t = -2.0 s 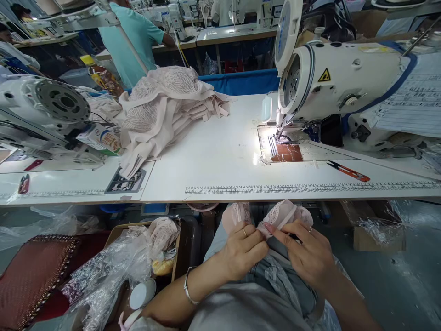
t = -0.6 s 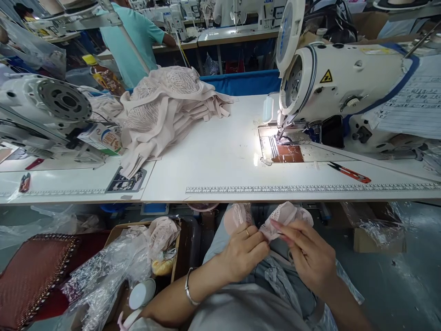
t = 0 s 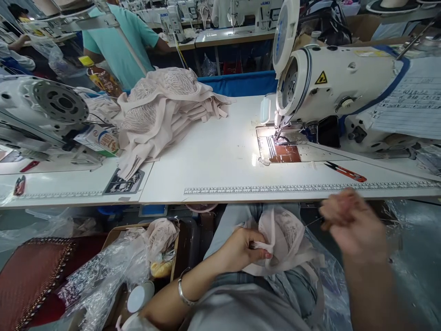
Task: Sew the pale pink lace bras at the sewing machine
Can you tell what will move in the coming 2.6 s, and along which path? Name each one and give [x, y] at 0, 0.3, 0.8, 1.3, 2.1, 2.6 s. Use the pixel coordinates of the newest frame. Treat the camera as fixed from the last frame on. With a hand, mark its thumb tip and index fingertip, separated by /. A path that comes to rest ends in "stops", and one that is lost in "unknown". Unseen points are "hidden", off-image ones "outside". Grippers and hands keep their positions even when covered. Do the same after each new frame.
pale pink lace bra: [281, 243] [279, 242] [263, 234] [271, 244] [262, 246] [262, 246]
left hand: [280, 256]/[267, 259] [277, 253]/[265, 246] [245, 232]/[241, 232] [268, 240]/[259, 236] [267, 225]/[263, 234] [268, 225]/[266, 233]

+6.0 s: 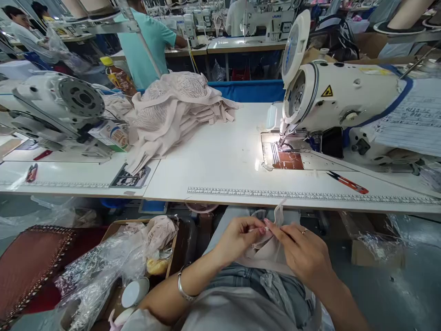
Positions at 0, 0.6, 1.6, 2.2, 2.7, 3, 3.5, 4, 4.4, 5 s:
left hand: [271, 227]/[267, 236] [278, 236]/[275, 246] [272, 235]/[268, 243] [269, 237]/[266, 244] [272, 236]/[265, 242] [275, 245]/[259, 250] [268, 243]/[259, 247] [269, 236]/[268, 243] [256, 243]/[261, 246] [258, 241]/[257, 251]
right hand: [281, 231]/[266, 217] [274, 233]/[260, 220] [283, 221]/[281, 232] [278, 226]/[273, 231] [274, 226]/[280, 237] [290, 220]/[289, 231] [296, 214]/[301, 225] [277, 239]/[288, 246] [295, 234]/[287, 216] [277, 238]/[259, 222]

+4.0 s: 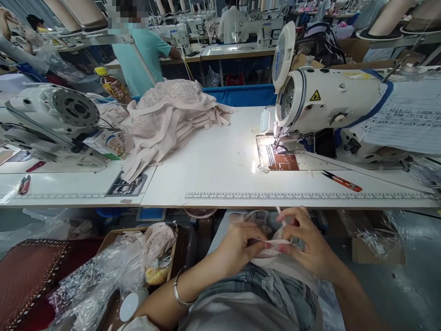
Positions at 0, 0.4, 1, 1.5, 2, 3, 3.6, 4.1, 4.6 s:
pale pink lace bra: [276, 256] [271, 249] [267, 249] [272, 254] [274, 258] [271, 255] [271, 255] [270, 257] [278, 267]
left hand: [267, 239]/[267, 246] [254, 246]/[259, 249] [256, 244]/[256, 254] [269, 243]/[265, 245] [271, 240]/[267, 244] [270, 229]/[269, 238] [271, 228]/[269, 239] [276, 235]/[273, 245] [278, 240]/[271, 257]
right hand: [275, 241]/[286, 248] [292, 235]/[283, 217] [275, 240]/[256, 225] [296, 228]/[290, 249] unknown

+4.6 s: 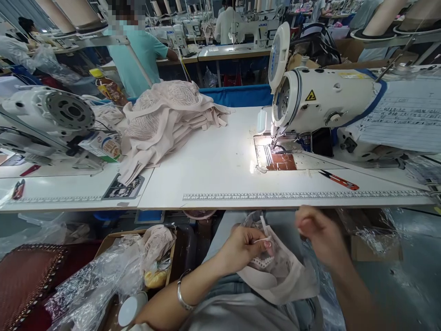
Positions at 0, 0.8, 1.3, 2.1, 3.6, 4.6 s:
pale pink lace bra: [277, 268] [275, 268] [278, 263] [269, 252] [277, 260] [274, 257]
left hand: [277, 241]/[269, 257] [275, 241]/[268, 252] [269, 238]/[269, 245] [256, 244]/[264, 243] [265, 234]/[262, 245] [265, 238]/[267, 249]
right hand: [307, 218]/[306, 231] [298, 211]/[297, 217] [292, 222]/[292, 230] [282, 238]/[259, 225] [358, 210]/[351, 221] [285, 226]/[287, 240]

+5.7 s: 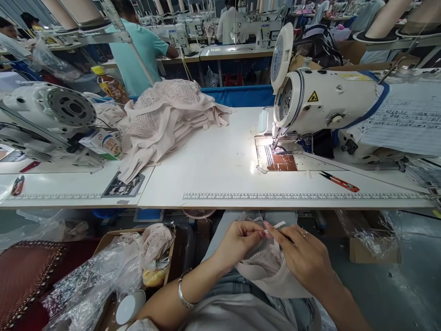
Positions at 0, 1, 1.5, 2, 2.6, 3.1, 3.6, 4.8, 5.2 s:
pale pink lace bra: [269, 263] [268, 263] [276, 268] [276, 265] [277, 266] [279, 267] [278, 267] [279, 262] [285, 255]
narrow pale pink fabric strip: hidden hidden hidden hidden hidden hidden [287, 231] [332, 236] [307, 238]
left hand: [271, 230]/[271, 239] [270, 231]/[270, 239] [285, 246]/[277, 258] [270, 237]/[262, 250] [268, 237]/[264, 248] [267, 236]/[258, 247] [271, 241]/[264, 252] [264, 244]/[254, 247] [267, 246]/[262, 238]
right hand: [283, 234]/[263, 221] [280, 236]/[263, 223] [288, 235]/[269, 237] [325, 216]/[317, 229] [285, 233]/[288, 239] [297, 222]/[299, 222] [304, 220]/[303, 228] unknown

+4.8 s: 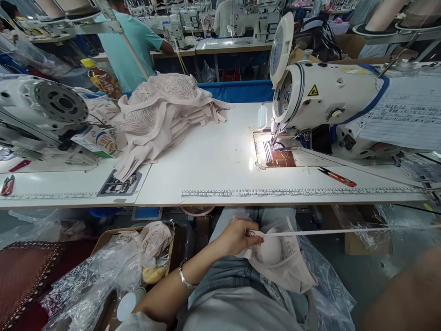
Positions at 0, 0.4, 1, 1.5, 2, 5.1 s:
pale pink lace bra: [279, 257] [285, 249] [267, 239] [264, 249] [265, 255] [265, 255]
narrow pale pink fabric strip: [331, 231] [306, 232] [274, 228] [355, 208] [324, 231] hidden
left hand: [264, 239]/[254, 242] [267, 241]/[261, 234] [266, 241]/[256, 230] [269, 246]/[268, 235] [283, 231]/[273, 240] unknown

